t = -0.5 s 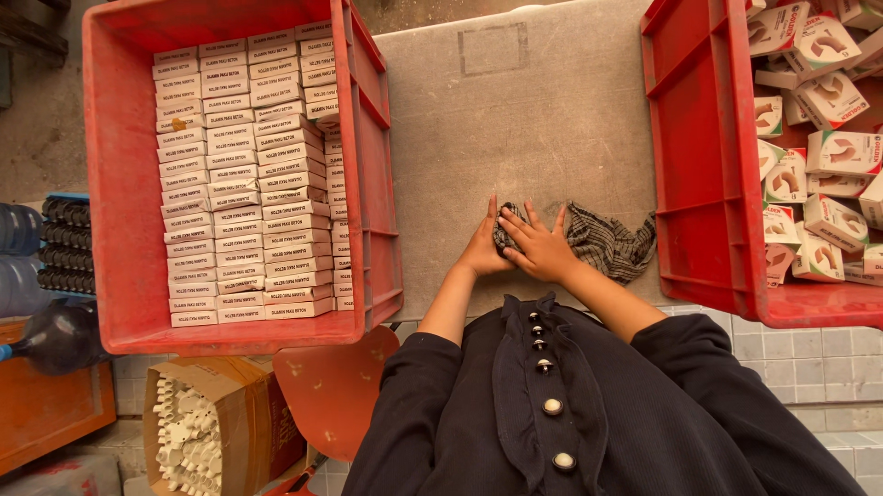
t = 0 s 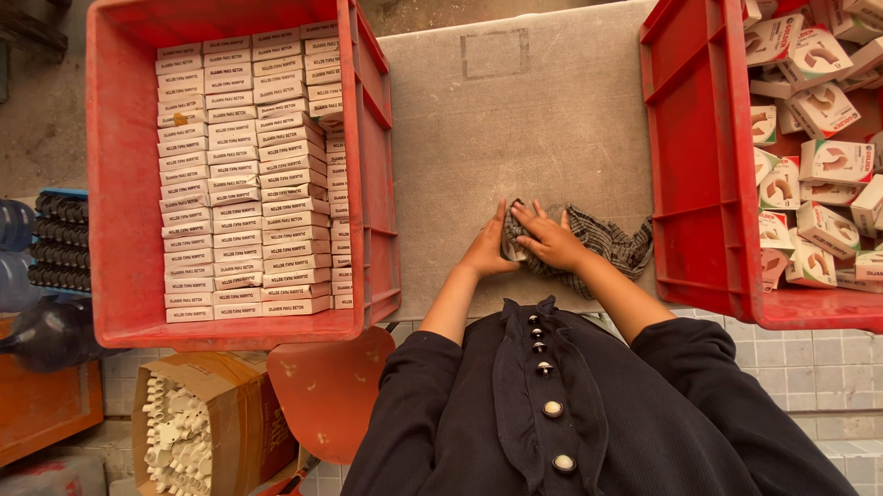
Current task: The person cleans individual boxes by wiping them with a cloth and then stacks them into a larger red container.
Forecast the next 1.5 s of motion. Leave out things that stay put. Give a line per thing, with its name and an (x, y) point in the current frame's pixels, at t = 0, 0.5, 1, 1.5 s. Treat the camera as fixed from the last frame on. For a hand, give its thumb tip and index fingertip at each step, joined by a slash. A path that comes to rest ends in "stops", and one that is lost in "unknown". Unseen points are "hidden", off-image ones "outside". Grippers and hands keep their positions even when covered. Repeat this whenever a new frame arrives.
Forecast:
dark checked cloth: (596, 244) (616, 258) (600, 259) (614, 255)
left hand: (527, 273)/(507, 194) (525, 283)/(515, 203) (520, 274)/(502, 200) (520, 274)/(495, 211)
right hand: (509, 243)/(502, 209) (544, 245)/(544, 233) (504, 287)/(520, 242) (553, 273)/(552, 250)

